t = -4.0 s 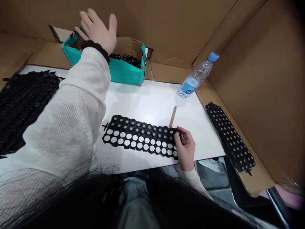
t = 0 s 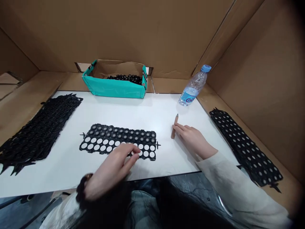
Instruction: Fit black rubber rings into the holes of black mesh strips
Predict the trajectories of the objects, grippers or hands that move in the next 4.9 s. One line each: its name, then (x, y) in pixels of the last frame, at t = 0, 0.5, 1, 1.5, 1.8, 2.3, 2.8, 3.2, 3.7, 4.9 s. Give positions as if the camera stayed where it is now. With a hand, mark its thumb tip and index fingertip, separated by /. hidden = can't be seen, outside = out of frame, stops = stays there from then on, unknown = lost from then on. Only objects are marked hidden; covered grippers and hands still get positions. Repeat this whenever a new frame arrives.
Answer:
black perforated rubber strip: (119, 141) (121, 141) (123, 141) (140, 139) (162, 142) (160, 139) (159, 140) (159, 139) (159, 139) (158, 135)
pointed wooden stick tool: (175, 126) (173, 129) (147, 122) (168, 124) (194, 124) (151, 120) (160, 131) (158, 134) (153, 131) (157, 124)
right hand: (181, 133)/(174, 128) (177, 130)/(176, 131) (139, 139)/(140, 132) (156, 139)/(159, 136) (182, 135)/(183, 135) (154, 114)/(150, 119) (150, 127)/(152, 126) (148, 130)/(151, 129) (143, 126)/(145, 126) (147, 124)/(150, 123)

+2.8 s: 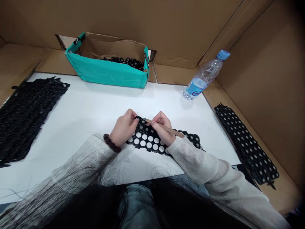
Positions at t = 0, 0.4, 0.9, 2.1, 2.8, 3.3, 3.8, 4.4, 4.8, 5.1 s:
black perforated rubber strip: (163, 137) (163, 137) (163, 136) (161, 131) stops
pointed wooden stick tool: (163, 127) (161, 130) (155, 127) (160, 119) (153, 120) (165, 118) (165, 123) (165, 124) (168, 118) (165, 123)
left hand: (138, 119)/(137, 118) (138, 120)/(137, 118) (138, 118)/(141, 116) (136, 118)/(133, 117) (136, 117)/(136, 117) (139, 118)/(136, 119) (142, 117)/(139, 115) (140, 116)/(141, 113) (141, 115)/(140, 112) (141, 120)/(138, 121)
right hand: (152, 122)/(155, 122) (150, 125)/(154, 125) (145, 120)/(147, 121) (149, 119)/(153, 118) (145, 118)/(148, 119) (157, 114)/(158, 115) (153, 119)/(158, 119) (151, 119)/(157, 121) (159, 114)/(163, 116) (152, 119)/(155, 120)

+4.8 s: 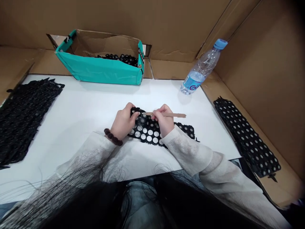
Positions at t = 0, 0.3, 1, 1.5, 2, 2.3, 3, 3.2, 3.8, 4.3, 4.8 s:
pointed wooden stick tool: (164, 114) (161, 120) (158, 124) (166, 123) (167, 125) (166, 126) (175, 118) (167, 126) (169, 131) (166, 131) (168, 119)
left hand: (136, 112)/(136, 110) (137, 117)/(135, 119) (137, 119)/(136, 120) (138, 117)/(137, 117) (137, 114)/(140, 112) (141, 117)/(141, 114) (141, 117)/(141, 114) (141, 125)/(139, 122) (138, 125)/(134, 127) (138, 122)/(136, 125) (137, 121)/(136, 121)
right hand: (154, 110)/(160, 112) (147, 117)/(151, 117) (142, 120)/(146, 122) (153, 116)/(156, 117) (152, 119)/(157, 120) (151, 118)/(155, 121) (165, 107)/(161, 112) (150, 119)/(154, 118) (150, 128)/(155, 127) (148, 128)/(152, 129) (152, 115)/(157, 119)

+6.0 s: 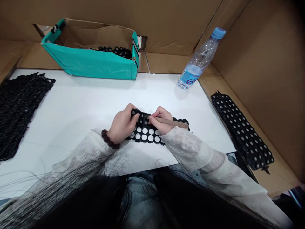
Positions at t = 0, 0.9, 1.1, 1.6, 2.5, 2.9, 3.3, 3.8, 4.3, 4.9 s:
black perforated rubber strip: (152, 127) (152, 127) (153, 127) (150, 127) (148, 129) (147, 129) (148, 128) (148, 128) (145, 128) (145, 128)
pointed wooden stick tool: (167, 122) (169, 122) (166, 121) (172, 117) (166, 123) (158, 125) (167, 120) (163, 124) (168, 122) (168, 124)
left hand: (138, 115)/(138, 113) (135, 112)/(134, 110) (139, 114)/(138, 112) (133, 112)/(131, 112) (135, 115)/(137, 115) (139, 118)/(142, 116) (134, 114)/(134, 115) (139, 117)/(140, 115) (132, 114)/(132, 116) (139, 119)/(135, 116)
right hand: (149, 116)/(153, 119) (151, 118)/(158, 119) (147, 119)/(155, 120) (155, 110)/(161, 111) (148, 119)/(154, 120) (145, 117)/(149, 119) (151, 117)/(156, 117) (144, 122)/(149, 123) (152, 114)/(158, 114) (151, 120)/(157, 121)

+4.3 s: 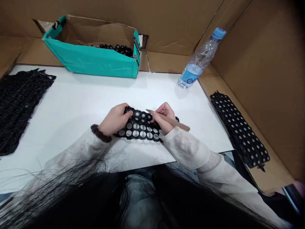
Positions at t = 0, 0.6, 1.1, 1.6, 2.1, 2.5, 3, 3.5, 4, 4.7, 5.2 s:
black perforated rubber strip: (145, 125) (145, 126) (146, 125) (141, 117) (137, 118) (136, 118) (137, 116) (128, 117) (128, 123) (131, 122) (129, 124)
pointed wooden stick tool: (168, 120) (168, 122) (172, 111) (162, 119) (158, 108) (157, 110) (154, 104) (154, 101) (159, 109) (156, 111) (158, 108)
left hand: (132, 111)/(132, 113) (139, 116)/(135, 114) (138, 112)/(136, 109) (133, 109)/(128, 106) (127, 111)/(124, 110) (127, 111)/(124, 114) (128, 109)/(126, 111) (119, 109)/(114, 104) (130, 114)/(127, 110) (133, 112)/(136, 111) (132, 113)/(128, 116)
right hand: (152, 112)/(158, 113) (151, 118)/(157, 119) (157, 107)/(164, 111) (146, 114)/(149, 113) (142, 109)/(145, 110) (142, 112)/(146, 113) (140, 106)/(145, 108) (142, 100)/(144, 101) (143, 108)/(147, 109) (140, 111)/(144, 113) (144, 109)/(149, 110)

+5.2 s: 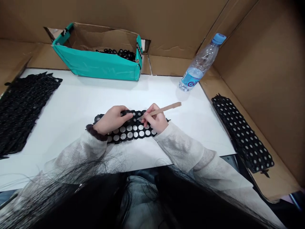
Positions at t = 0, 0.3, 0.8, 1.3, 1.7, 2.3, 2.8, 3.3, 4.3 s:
pointed wooden stick tool: (160, 111) (161, 112) (156, 119) (164, 108) (161, 115) (155, 118) (165, 114) (159, 120) (166, 118)
left hand: (133, 115)/(129, 117) (134, 118)/(131, 119) (135, 117)/(133, 117) (136, 115)/(134, 115) (134, 114)/(135, 113) (137, 114)/(139, 112) (140, 120)/(134, 121) (138, 118)/(135, 119) (138, 117)/(137, 116)
right hand: (145, 111)/(150, 112) (143, 117)/(147, 116) (139, 119)/(143, 121) (148, 109)/(153, 109) (145, 114)/(150, 115) (142, 113)/(146, 114) (147, 118)/(152, 117) (143, 120)/(146, 120) (148, 116)/(152, 116)

